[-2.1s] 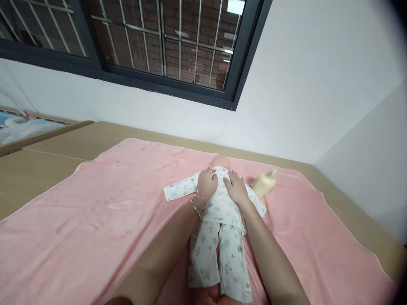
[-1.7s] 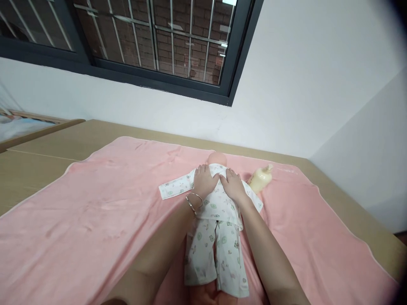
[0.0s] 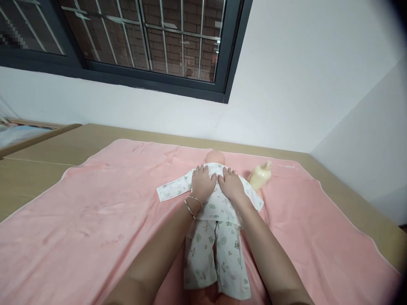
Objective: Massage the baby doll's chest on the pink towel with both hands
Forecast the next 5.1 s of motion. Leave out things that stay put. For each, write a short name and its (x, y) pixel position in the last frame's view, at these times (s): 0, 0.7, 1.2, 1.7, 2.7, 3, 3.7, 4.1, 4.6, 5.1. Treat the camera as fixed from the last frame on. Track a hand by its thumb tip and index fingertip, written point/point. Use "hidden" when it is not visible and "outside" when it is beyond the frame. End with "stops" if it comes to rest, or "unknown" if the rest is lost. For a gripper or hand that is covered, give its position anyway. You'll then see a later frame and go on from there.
left hand: (213, 174)/(207, 167) (214, 174)/(209, 168) (213, 174)/(210, 168) (214, 174)/(211, 167) (214, 175)/(211, 167) (214, 174)/(213, 169) (213, 174)/(212, 173) (214, 175)/(216, 172) (210, 174)/(209, 169) (211, 174)/(209, 168)

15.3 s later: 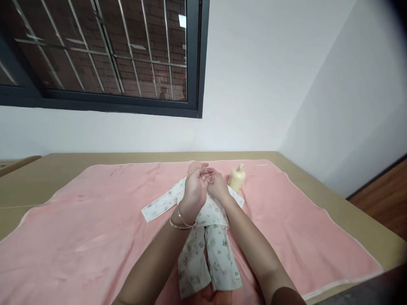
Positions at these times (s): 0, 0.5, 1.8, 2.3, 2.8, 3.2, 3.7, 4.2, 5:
left hand: (207, 168)/(209, 165) (225, 166)/(240, 166) (212, 207)/(224, 175) (164, 231)/(196, 176) (195, 195)/(207, 176) (182, 169)/(190, 163) (188, 180)/(192, 176) (190, 182)/(193, 178) (191, 187)/(196, 179)

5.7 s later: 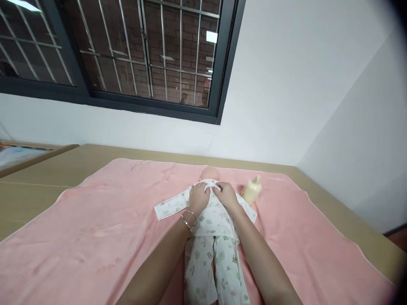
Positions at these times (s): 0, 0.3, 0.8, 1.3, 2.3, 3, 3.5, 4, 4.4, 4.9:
left hand: (208, 187)/(208, 184) (209, 188)/(205, 183) (207, 189)/(206, 185) (209, 189)/(209, 187) (205, 188)/(204, 186) (207, 189)/(205, 185) (208, 191)/(207, 189) (207, 191)/(207, 194) (207, 190)/(207, 187) (207, 190)/(204, 185)
right hand: (213, 186)/(214, 183) (214, 187)/(216, 182) (214, 189)/(218, 186) (215, 190)/(215, 190) (212, 189)/(216, 184) (213, 189)/(216, 184) (213, 191)/(215, 188) (213, 192)/(214, 192) (213, 190)/(217, 186) (213, 189)/(217, 187)

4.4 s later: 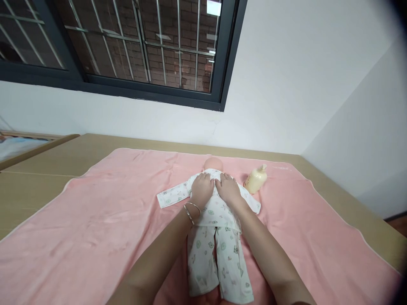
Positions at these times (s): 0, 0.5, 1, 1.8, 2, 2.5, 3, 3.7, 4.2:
left hand: (211, 179)/(211, 176) (211, 180)/(208, 174) (211, 179)/(209, 174) (212, 180)/(211, 183) (211, 179)/(210, 176) (212, 180)/(212, 179) (212, 179)/(213, 181) (211, 179)/(210, 173) (203, 172)/(207, 169)
right hand: (217, 180)/(221, 175) (217, 178)/(221, 176) (217, 178)/(220, 176) (216, 181)/(220, 177) (218, 180)/(221, 174) (218, 182)/(219, 179) (218, 179)/(219, 178) (217, 179)/(219, 172) (212, 180)/(214, 167)

